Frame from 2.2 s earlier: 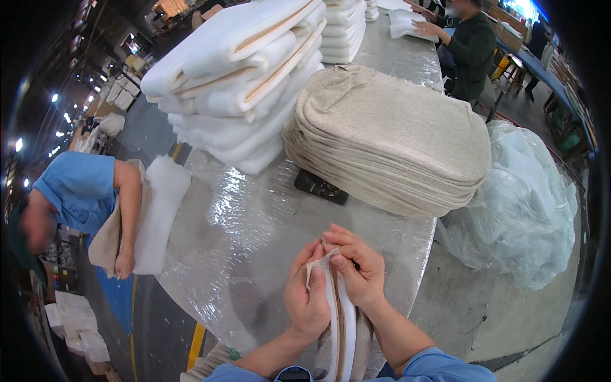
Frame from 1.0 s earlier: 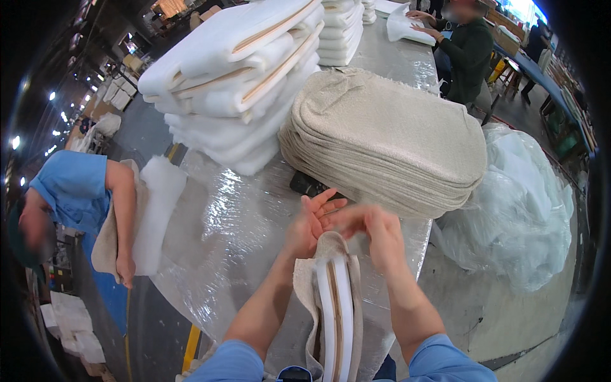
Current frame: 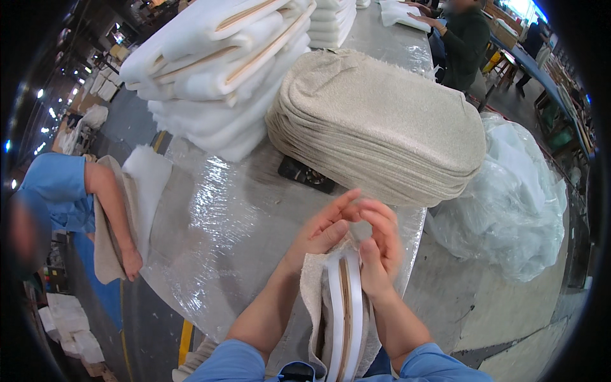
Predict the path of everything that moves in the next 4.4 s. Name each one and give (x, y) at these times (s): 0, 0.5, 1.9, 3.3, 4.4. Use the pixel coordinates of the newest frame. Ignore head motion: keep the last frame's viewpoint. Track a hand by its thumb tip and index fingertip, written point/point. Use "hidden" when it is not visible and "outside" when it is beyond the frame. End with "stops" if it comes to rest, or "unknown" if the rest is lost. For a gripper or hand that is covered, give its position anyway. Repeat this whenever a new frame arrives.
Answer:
white padded board in beige fabric cover: (341, 310) (341, 314) (344, 310) (348, 309) (359, 311)
left hand: (346, 223)/(353, 189) (345, 211)/(351, 193) (350, 202)/(355, 191) (278, 258)/(285, 252) (225, 347)/(221, 350)
right hand: (361, 247)/(361, 213) (339, 258)/(344, 241) (344, 244)/(350, 239) (345, 272)/(369, 217) (359, 258)/(418, 211)

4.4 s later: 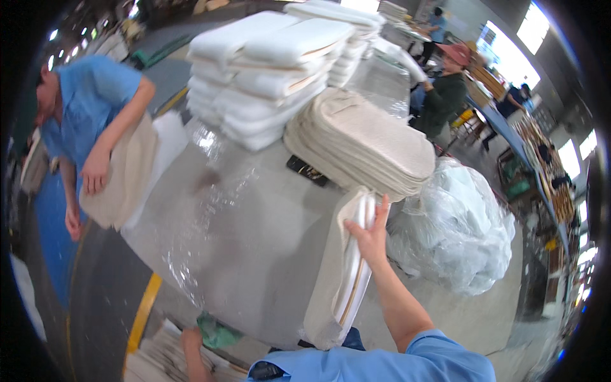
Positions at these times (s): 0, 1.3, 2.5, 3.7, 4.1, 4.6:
white padded board in beige fabric cover: (344, 267) (324, 275) (356, 285) (291, 317) (302, 308) (320, 272)
left hand: (199, 326)/(192, 330) (322, 239)/(328, 235) (340, 255)/(325, 258) (223, 325)/(215, 309) (247, 303)/(255, 280) (318, 241)/(321, 241)
right hand: (347, 222)/(386, 195) (339, 206)/(325, 209) (388, 299)/(388, 268) (335, 349)/(316, 312) (322, 324)/(305, 291) (330, 319)/(343, 283)

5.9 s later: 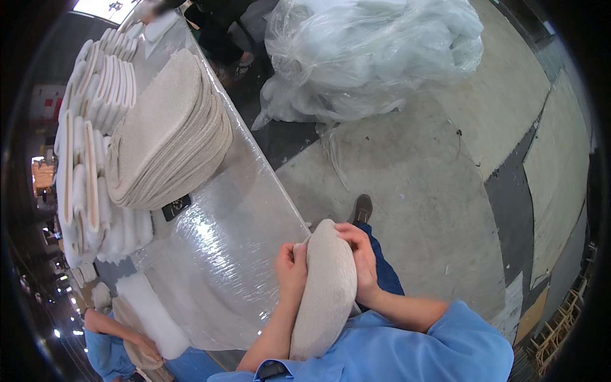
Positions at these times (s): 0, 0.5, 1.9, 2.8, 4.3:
white padded board in beige fabric cover: (325, 286) (341, 276) (298, 294) (269, 280) (246, 284)
left hand: (301, 244)/(301, 248) (318, 209)/(320, 194) (286, 328)/(274, 304) (276, 296)/(248, 282) (202, 226)/(204, 215)
right hand: (357, 251)/(342, 235) (392, 200)/(362, 192) (338, 258)/(294, 228) (245, 209)/(248, 204) (204, 234)/(219, 232)

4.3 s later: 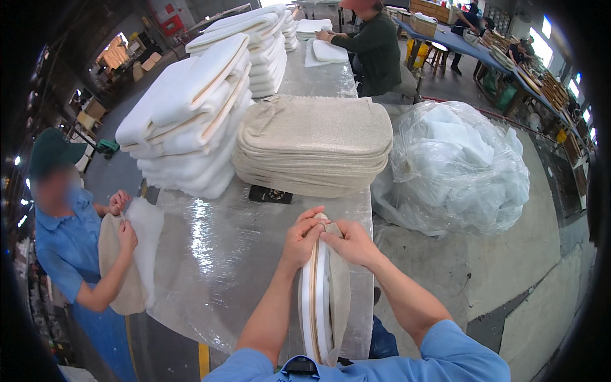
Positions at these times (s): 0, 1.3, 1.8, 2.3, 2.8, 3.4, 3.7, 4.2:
white padded board in beige fabric cover: (323, 291) (321, 283) (315, 284) (320, 283) (303, 292) (266, 308) (265, 318) (293, 299)
left hand: (319, 227)/(327, 221) (313, 235)/(316, 232) (297, 198)/(308, 210) (293, 220)/(303, 215) (282, 222)/(298, 223) (203, 262)/(216, 253) (174, 280)/(179, 274) (221, 346)/(229, 341)
right hand: (324, 233)/(331, 240) (308, 204)/(311, 233) (333, 188)/(305, 194) (327, 193)/(301, 215) (307, 215)/(285, 225) (296, 309)/(285, 314) (331, 316)/(313, 326) (359, 224)/(338, 238)

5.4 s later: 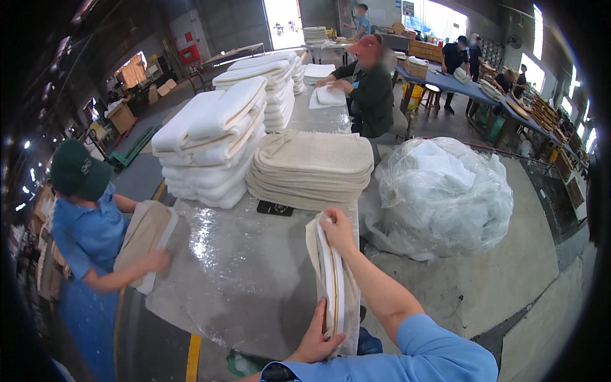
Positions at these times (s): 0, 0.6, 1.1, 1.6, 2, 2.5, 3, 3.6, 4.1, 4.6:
white padded board in beige fabric cover: (333, 285) (327, 280) (319, 273) (323, 273) (320, 269) (320, 274) (321, 263) (317, 263) (316, 264) (321, 247)
left hand: (339, 331)/(320, 299) (305, 225)/(306, 223) (306, 231)/(304, 230) (309, 229)/(307, 227) (291, 234)/(299, 233) (308, 254)/(322, 257) (302, 224)/(318, 235) (299, 224)/(311, 229) (297, 227)/(310, 231) (302, 219)/(319, 232)
right hand: (319, 218)/(323, 212) (314, 222)/(315, 221) (318, 224)/(317, 223) (315, 224)/(310, 217) (312, 225)/(310, 224) (305, 229)/(305, 229) (315, 233)/(313, 237) (305, 234)/(298, 225) (302, 231)/(301, 229) (313, 237)/(313, 240)

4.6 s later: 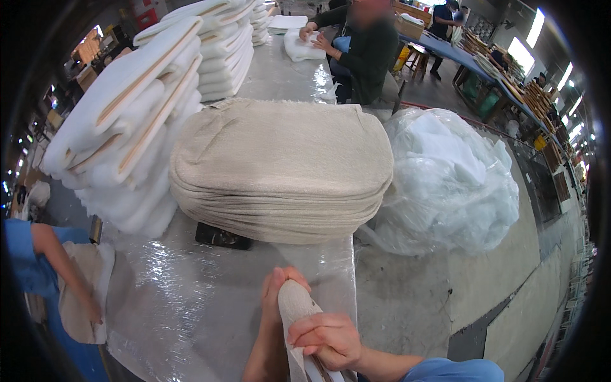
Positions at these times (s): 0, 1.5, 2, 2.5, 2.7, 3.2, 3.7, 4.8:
white padded board in beige fabric cover: (310, 339) (317, 342) (319, 342) (317, 342) (318, 346) (321, 350) (324, 351) (322, 360)
left hand: (272, 267)/(302, 285) (286, 286)/(290, 268) (271, 273)/(271, 239) (272, 267)/(291, 245) (273, 274)/(286, 250) (287, 284)/(277, 249) (297, 288)/(289, 256) (295, 317)/(299, 303)
right hand: (300, 350)/(298, 346) (336, 231)/(310, 238) (309, 237)/(277, 234) (301, 254)/(262, 245) (302, 282)/(266, 251) (297, 296)/(283, 248) (304, 291)/(297, 249) (312, 305)/(312, 304)

